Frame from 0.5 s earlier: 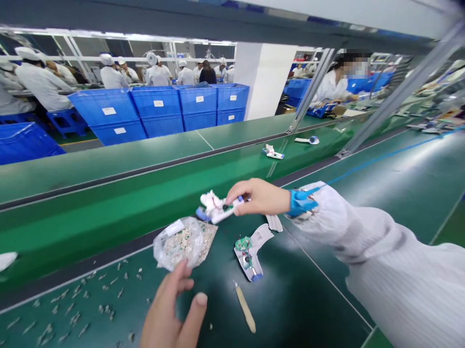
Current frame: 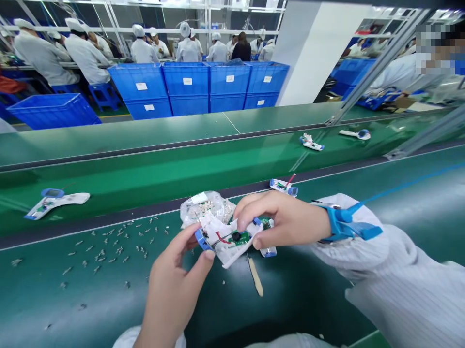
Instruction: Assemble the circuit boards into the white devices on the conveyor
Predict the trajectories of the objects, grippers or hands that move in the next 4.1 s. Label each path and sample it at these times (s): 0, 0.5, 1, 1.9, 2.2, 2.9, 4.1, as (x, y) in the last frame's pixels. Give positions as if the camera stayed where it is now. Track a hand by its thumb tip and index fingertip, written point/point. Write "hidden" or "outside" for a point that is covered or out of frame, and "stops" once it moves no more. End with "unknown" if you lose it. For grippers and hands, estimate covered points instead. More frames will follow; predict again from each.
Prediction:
white and blue device shell with circuit board: (227, 240) (213, 240) (216, 241) (211, 264) (219, 283) (222, 287) (196, 270)
left hand: (208, 243)/(199, 223) (211, 246)/(196, 227) (209, 252)/(202, 233) (201, 249)/(194, 227) (202, 263)/(199, 236) (209, 269)/(209, 242) (201, 263)/(176, 238)
right hand: (250, 242)/(239, 233) (212, 243)/(213, 250) (214, 213)/(210, 219) (212, 242)/(236, 259) (217, 253)/(250, 259) (218, 263)/(251, 272) (206, 257)/(206, 287)

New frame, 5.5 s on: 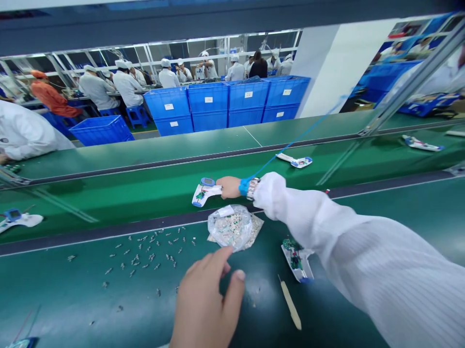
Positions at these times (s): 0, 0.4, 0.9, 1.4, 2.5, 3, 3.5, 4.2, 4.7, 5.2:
white and blue device shell with circuit board: (206, 191) (263, 308) outside (281, 314) (260, 278) (265, 299) (265, 288) (292, 324) outside (278, 312)
left hand: (233, 267)/(234, 252) (226, 256)/(221, 243) outside (258, 291)/(252, 262) (249, 274)/(236, 252) (265, 298)/(255, 269) (259, 286)/(247, 258) (255, 300)/(250, 259) (269, 321)/(270, 277) (271, 311)/(253, 264)
right hand: (219, 198)/(219, 195) (279, 265)/(270, 270) (319, 313)/(314, 338) (268, 248)/(251, 238) (257, 228)/(248, 224) (247, 261)/(251, 276) (257, 250)/(257, 264) (277, 292)/(292, 325) (288, 305)/outside (277, 293)/(291, 330)

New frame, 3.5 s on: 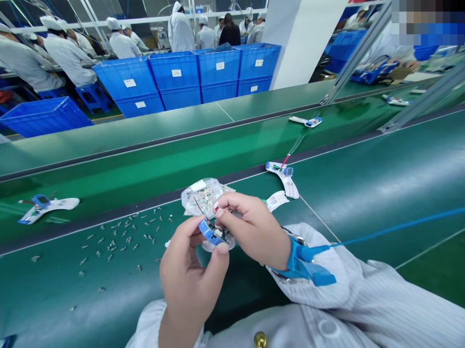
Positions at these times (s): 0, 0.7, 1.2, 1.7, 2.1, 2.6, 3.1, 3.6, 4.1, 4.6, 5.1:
white and blue device shell with circuit board: (217, 235) (224, 250) (232, 267) (217, 245) (203, 235) (196, 233) (204, 237) (234, 165) (224, 146) stops
white and blue device shell with circuit board: (46, 206) (46, 206) (46, 206) (46, 206) (46, 206) (46, 206) (46, 206) (46, 206) (46, 206) (140, 237) (218, 264)
left hand: (220, 239)/(208, 218) (210, 247)/(207, 216) (221, 259)/(222, 226) (228, 254)/(212, 222) (215, 242)/(204, 221) (212, 246)/(200, 226) (212, 240)/(201, 220) (227, 246)/(214, 213) (233, 257)/(236, 235) (186, 241)/(195, 226) (195, 248)/(205, 256)
right hand: (218, 211)/(218, 222) (224, 235)/(237, 257) (234, 243)/(254, 269) (230, 239)/(240, 262) (223, 231)/(224, 252) (218, 241)/(216, 265) (218, 236)/(211, 250) (241, 145)/(242, 153) (174, 167)/(176, 164) unknown

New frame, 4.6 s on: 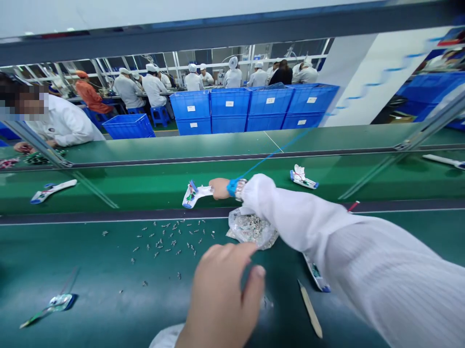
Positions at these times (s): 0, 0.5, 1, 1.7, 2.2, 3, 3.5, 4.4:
white and blue device shell with circuit board: (237, 230) (313, 312) outside (301, 287) (287, 266) (281, 274) (293, 288) (298, 270)
left hand: (252, 266)/(258, 252) (262, 277)/(265, 289) outside/(287, 330) (289, 273)/(272, 245) (280, 267)/(268, 243) (273, 263)/(262, 241) (286, 286)/(291, 271) (273, 267)/(263, 245)

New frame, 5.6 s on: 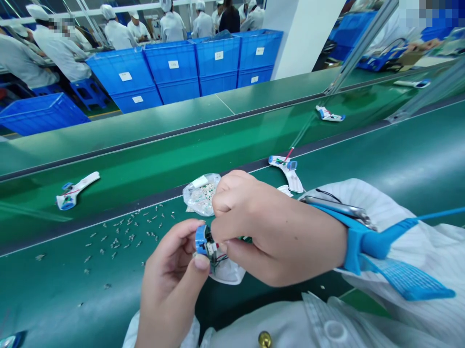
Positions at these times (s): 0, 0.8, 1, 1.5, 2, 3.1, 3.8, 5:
white and blue device shell with circuit board: (220, 257) (213, 253) (208, 249) (201, 247) (212, 234) (210, 230) (207, 238) (258, 114)
white and blue device shell with circuit board: (76, 190) (76, 190) (76, 190) (76, 190) (76, 190) (76, 190) (76, 190) (181, 169)
left hand: (205, 245)/(203, 226) (205, 245)/(200, 220) (216, 250)/(197, 213) (212, 245)/(188, 216) (215, 237)/(195, 216) (209, 244)/(195, 221) (212, 245)/(200, 221) (220, 247)/(229, 227)
right hand: (221, 235)/(248, 250) (217, 234)/(238, 256) (217, 236)/(236, 263) (212, 231)/(209, 252) (222, 211)/(211, 215) (218, 233)/(211, 247) (220, 242)/(212, 252) (181, 166)/(181, 160)

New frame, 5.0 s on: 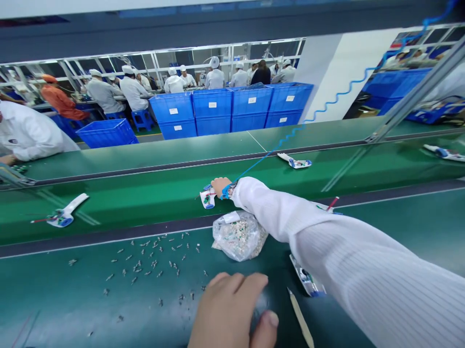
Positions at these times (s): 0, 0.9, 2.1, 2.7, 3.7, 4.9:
white and blue device shell with circuit board: (210, 196) (281, 273) (278, 312) (268, 295) (276, 304) outside
left hand: (259, 310)/(268, 283) (241, 296)/(253, 281) (244, 275)/(242, 263) (236, 271)/(239, 259) (233, 269)/(240, 260) (240, 284)/(247, 286)
right hand: (211, 193)/(212, 187) (299, 330)/(275, 323) (261, 230)/(254, 232) (249, 251)/(246, 257) (259, 265)/(264, 276) (292, 328)/outside

